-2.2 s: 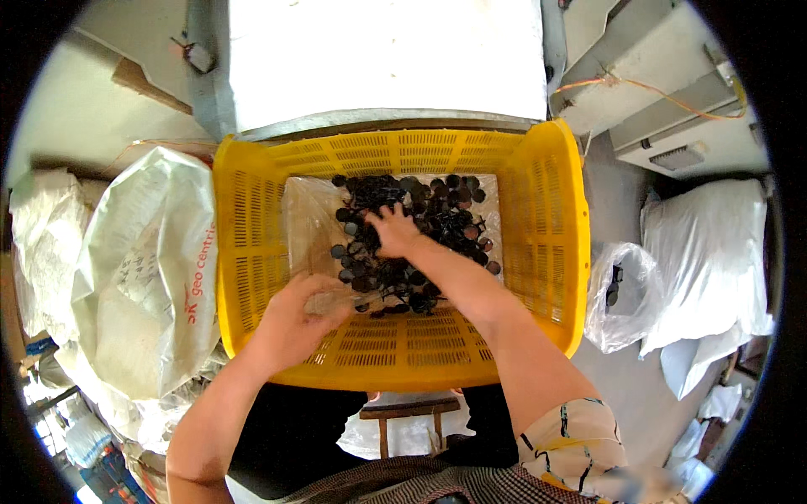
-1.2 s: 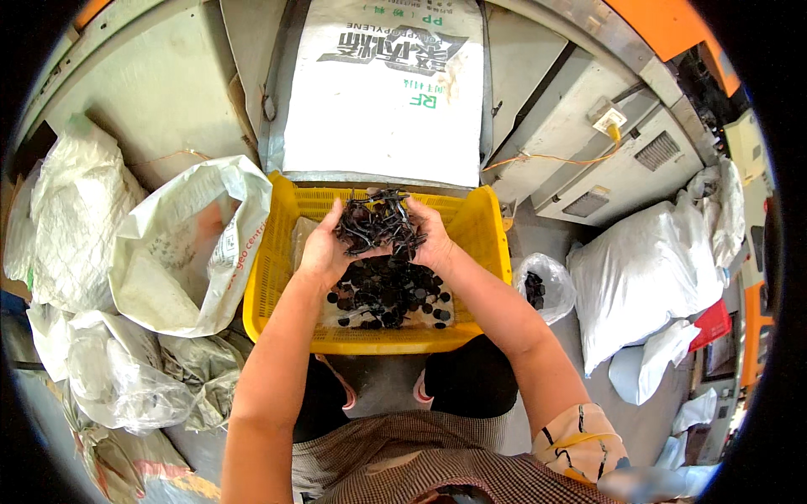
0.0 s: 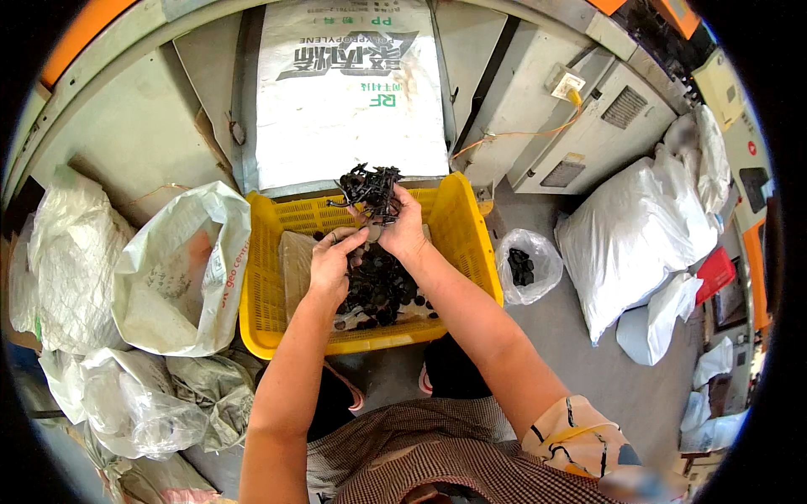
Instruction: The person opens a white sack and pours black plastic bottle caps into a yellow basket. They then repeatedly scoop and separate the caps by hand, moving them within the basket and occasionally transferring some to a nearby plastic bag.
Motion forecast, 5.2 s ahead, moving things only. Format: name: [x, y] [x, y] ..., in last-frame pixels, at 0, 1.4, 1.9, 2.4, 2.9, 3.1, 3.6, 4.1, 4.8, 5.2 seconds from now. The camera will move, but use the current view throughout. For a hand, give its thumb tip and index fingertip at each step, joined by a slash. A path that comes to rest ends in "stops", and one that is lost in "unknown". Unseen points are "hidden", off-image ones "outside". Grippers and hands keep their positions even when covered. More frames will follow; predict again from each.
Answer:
tangle of black plastic sprues: [371, 192] [379, 191] [375, 206] [379, 205] [363, 220] [372, 207] [379, 199] [386, 205] [347, 221] [359, 209]
small black plastic sprue: hidden hidden [319, 232] [305, 240] [303, 235] [302, 233] [317, 240] [195, 267] hidden hidden
left hand: [362, 230]/[359, 230] [369, 247]/[368, 245] [323, 212]/[326, 222] [304, 216]/[310, 219] [328, 219]/[327, 223] [307, 219]/[310, 220] [275, 206]/[316, 201] [168, 248]/[173, 249] [324, 220]/[326, 213] [299, 214]/[316, 205]
right hand: [392, 183]/[369, 178] [402, 184]/[387, 175] [393, 188]/[371, 187] [392, 182]/[375, 188] [377, 190]/[363, 201] [387, 186]/[370, 191] [399, 182]/[377, 182] [396, 181]/[369, 187] [370, 196]/[353, 188] [392, 180]/[361, 178]

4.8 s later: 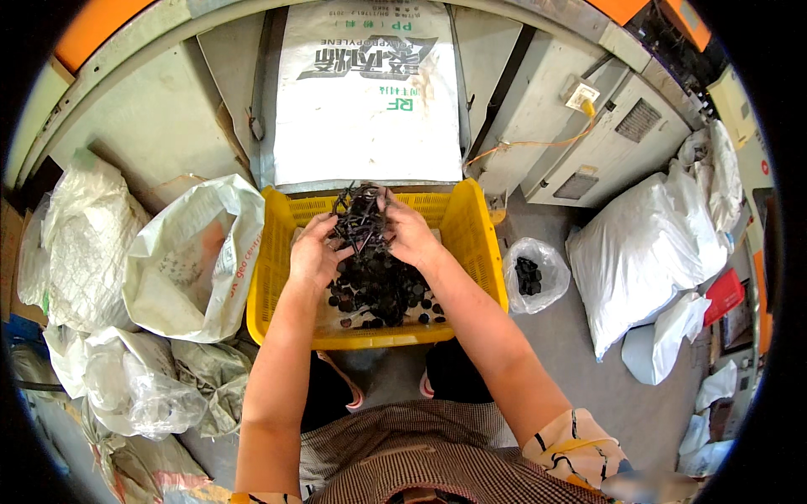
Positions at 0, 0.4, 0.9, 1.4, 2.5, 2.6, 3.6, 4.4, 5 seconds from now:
tangle of black plastic sprues: [359, 219] [371, 208] [363, 218] [344, 230] hidden hidden hidden hidden hidden
tangle of black plastic sprues: hidden hidden hidden hidden hidden hidden [371, 267] [381, 292] [377, 262]
pile of black bottle caps: [382, 287] [382, 287] [382, 287] [382, 287] [376, 270] [378, 270] [385, 277] [386, 272] [388, 278]
left hand: [336, 217]/[339, 210] [313, 209]/[330, 202] [327, 208]/[337, 202] [319, 220]/[318, 212] [317, 313]/[313, 304] [310, 331]/[304, 321] [364, 279]/[359, 261] [374, 313]/[365, 276] [367, 275]/[369, 261]
right hand: [383, 196]/[367, 187] [405, 182]/[375, 178] [386, 192]/[366, 188] [359, 210]/[348, 195] [415, 289]/[407, 265] [423, 314]/[402, 290] [390, 274]/[381, 253] [407, 310]/[391, 282] [380, 275]/[372, 246]

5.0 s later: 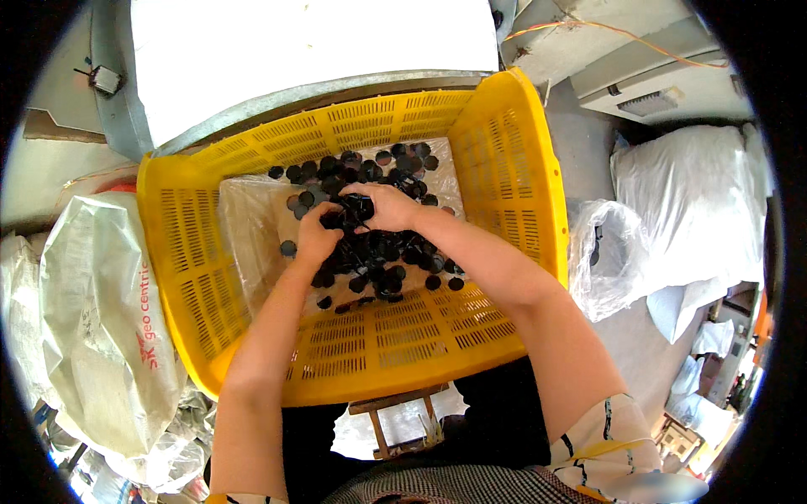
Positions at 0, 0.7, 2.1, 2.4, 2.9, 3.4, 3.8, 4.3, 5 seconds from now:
tangle of black plastic sprues: [351, 212] [312, 221] [171, 322] [141, 322] [223, 343] [189, 362] [55, 384] hidden hidden
pile of black bottle caps: [372, 236] [368, 283] [368, 283] [368, 283] [368, 283] [368, 283] [368, 283] [372, 227] [371, 235]
left hand: [338, 233]/[339, 208] [313, 203]/[318, 190] [137, 358]/[164, 294] [128, 359]/[146, 314] [152, 383]/[218, 340] [127, 380]/[167, 334] [50, 415]/[49, 377] [111, 323]/[94, 304] [332, 224]/[325, 193]
right hand: [357, 235]/[339, 188] [324, 269]/[278, 153] [297, 377]/[297, 356] [318, 301]/[343, 241] [291, 285]/[265, 242] [257, 329]/[219, 298] [331, 205]/[327, 173] [414, 258]/[370, 216] [359, 215]/[350, 184]

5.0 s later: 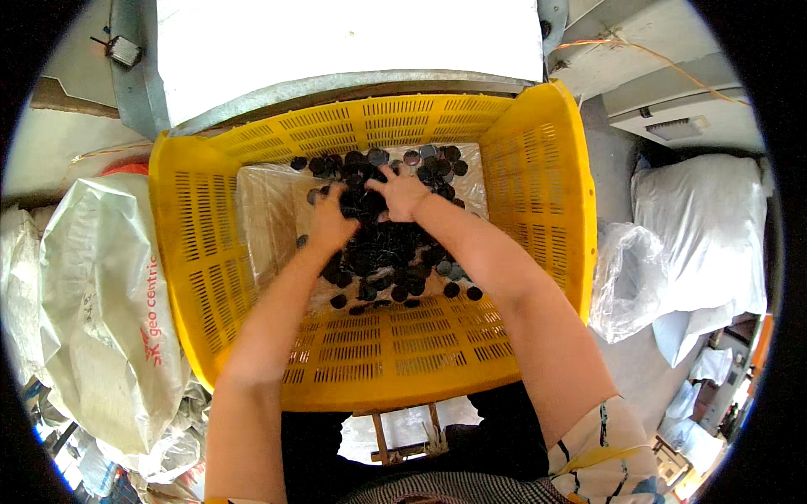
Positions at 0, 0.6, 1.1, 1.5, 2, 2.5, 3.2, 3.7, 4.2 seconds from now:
tangle of black plastic sprues: [362, 202] [376, 244] [380, 220] [380, 221] [333, 203] [225, 342] [201, 350] [71, 368] [86, 325]
black sprue with cap: hidden hidden hidden hidden hidden hidden [477, 199] [528, 221] [511, 261]
left hand: [349, 223]/[343, 190] [355, 277]/[347, 222] [366, 249]/[357, 204] [359, 245]/[353, 215] [307, 219]/[344, 174] [167, 334]/[215, 303] [149, 353]/[181, 327] [58, 377]/[56, 348] [61, 334]/[82, 305]
right hand: [378, 215]/[370, 182] [404, 263]/[390, 208] [403, 240]/[375, 186] [412, 212]/[391, 196] [364, 182]/[333, 170] [340, 320]/[318, 255] [497, 199]/[475, 188] [545, 177]/[524, 207] [540, 214]/[518, 235]

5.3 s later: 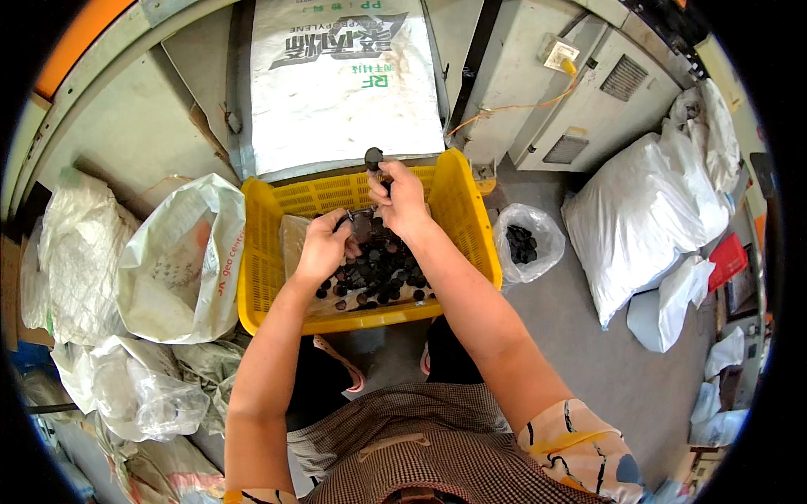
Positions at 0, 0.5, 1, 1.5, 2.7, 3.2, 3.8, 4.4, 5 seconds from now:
black sprue with cap: [357, 217] [338, 207] [217, 221] hidden hidden hidden hidden hidden hidden
tangle of black plastic sprues: hidden hidden hidden hidden [380, 253] [373, 242] [357, 198] [315, 210] [183, 263]
left hand: [349, 224]/[349, 224] [332, 211]/[328, 217] [216, 232]/[214, 228] [248, 242]/[247, 224] [377, 269]/[365, 251] [373, 250]/[362, 237] [351, 185]/[355, 187] [303, 205]/[316, 199] [174, 241]/[175, 247]
right hand: [384, 164]/[379, 166] [373, 175]/[370, 176] [411, 197]/[415, 202] [413, 260]/[402, 236] [406, 260]/[396, 243] [386, 254]/[377, 237] [358, 193]/[353, 185] [339, 205]/[338, 191] [410, 240]/[405, 220]

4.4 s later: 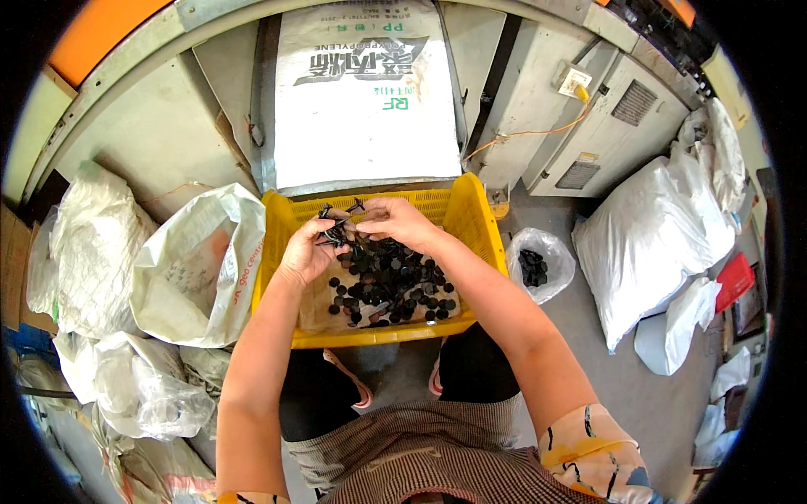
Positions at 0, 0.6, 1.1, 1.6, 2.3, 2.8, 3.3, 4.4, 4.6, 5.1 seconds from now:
tangle of black plastic sprues: [338, 226] [200, 267] hidden hidden hidden hidden hidden hidden hidden hidden
tangle of black plastic sprues: hidden hidden hidden hidden [385, 223] [345, 213] [194, 255] hidden hidden hidden
pile of black bottle caps: [393, 278] [391, 273] [388, 278] [389, 279] [386, 256] [386, 256] [386, 256] [396, 276] stops
left hand: [327, 220]/[339, 214] [193, 245]/[193, 251] [376, 298]/[387, 289] [382, 299]/[388, 285] [365, 217]/[373, 216] [307, 213]/[322, 198] [174, 257]/[179, 251] [396, 270]/[404, 259] [387, 262]/[391, 257] [382, 304]/[384, 291]
right hand: [361, 222]/[360, 209] [425, 260]/[420, 241] [400, 264]/[385, 253] [420, 243]/[414, 237] [396, 209]/[391, 214] [360, 186]/[347, 201] [187, 238]/[196, 235] [423, 264]/[420, 248] [425, 247]/[419, 231] [422, 269]/[417, 265]

